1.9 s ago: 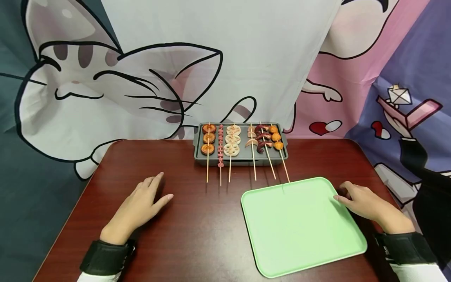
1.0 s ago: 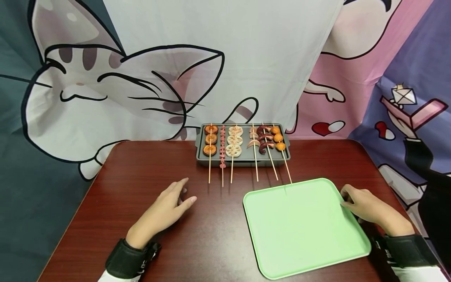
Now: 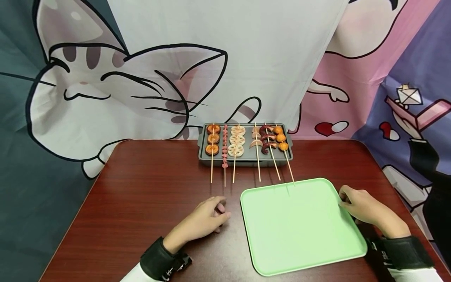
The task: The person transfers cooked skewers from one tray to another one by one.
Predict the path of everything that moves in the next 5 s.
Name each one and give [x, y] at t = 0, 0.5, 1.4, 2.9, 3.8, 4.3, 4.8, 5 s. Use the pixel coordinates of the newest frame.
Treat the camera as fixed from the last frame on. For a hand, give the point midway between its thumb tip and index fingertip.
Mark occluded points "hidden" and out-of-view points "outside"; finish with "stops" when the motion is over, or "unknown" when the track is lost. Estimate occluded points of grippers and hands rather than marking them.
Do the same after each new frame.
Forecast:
light green plastic tray: [302, 225] [297, 223] [287, 219] [259, 215] [250, 212] [248, 209] stops
left hand: [224, 206] [234, 208] [229, 207] [205, 202] [197, 196] [194, 195] stops
right hand: [334, 202] [330, 203] [321, 204] [298, 203] [290, 200] [287, 197] stops

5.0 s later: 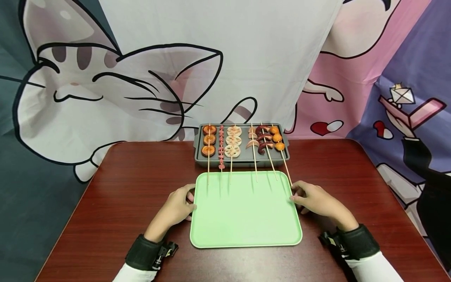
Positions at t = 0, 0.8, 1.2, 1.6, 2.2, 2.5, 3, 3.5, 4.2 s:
skewer of three orange balls: [280, 147] [280, 147] [280, 147] [280, 147] [280, 147] [280, 147] [281, 147] [283, 147] [286, 156]
right hand: [284, 195] [287, 173] [285, 172] [282, 171] [280, 171] [279, 172] [279, 173] [281, 176] [283, 188]

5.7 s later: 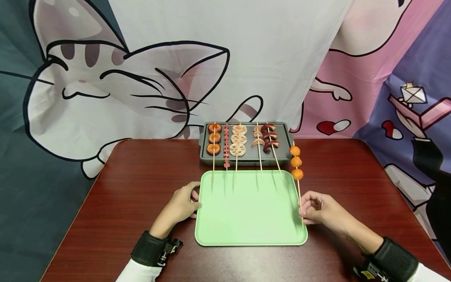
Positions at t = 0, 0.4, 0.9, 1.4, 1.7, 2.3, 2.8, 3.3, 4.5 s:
skewer of three orange balls: [297, 175] [297, 183] [295, 192] [295, 200] [294, 202] stops
right hand: [294, 211] [295, 220] [296, 230] [296, 238] [296, 240] [297, 242] [300, 244] [299, 243] [294, 185]

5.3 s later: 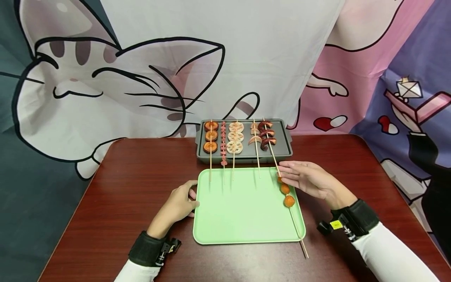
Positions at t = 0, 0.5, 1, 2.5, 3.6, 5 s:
dark red octopus tentacle skewer: [269, 142] [269, 142] [269, 141] [274, 146] [277, 163] [279, 190]
right hand: [278, 164] [272, 164] [270, 164] [274, 177] [279, 199] [282, 232]

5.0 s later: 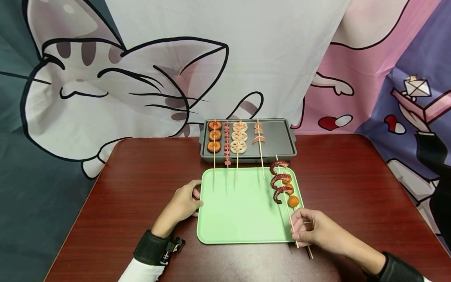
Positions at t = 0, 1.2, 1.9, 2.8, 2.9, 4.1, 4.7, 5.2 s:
dark red octopus tentacle skewer: [283, 190] [280, 202] stops
right hand: [286, 232] [284, 243] [281, 242] [280, 238] [281, 231] [276, 174] [267, 163] [261, 163]

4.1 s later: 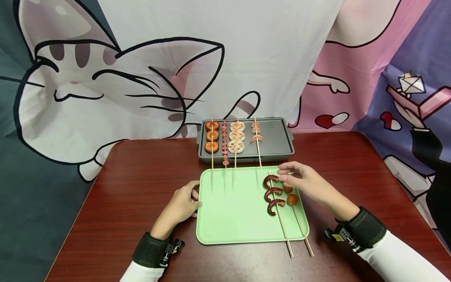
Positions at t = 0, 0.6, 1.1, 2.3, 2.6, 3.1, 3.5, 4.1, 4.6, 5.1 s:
pale pink shrimp skewer: [257, 139] [257, 139] [257, 139] [256, 138] [256, 138] [258, 139] [261, 142] [260, 153] [263, 162] [264, 173]
right hand: [274, 173] [265, 162] [259, 163] [255, 162] [255, 163] [256, 169] [258, 177] [262, 190] [264, 202] [266, 215]

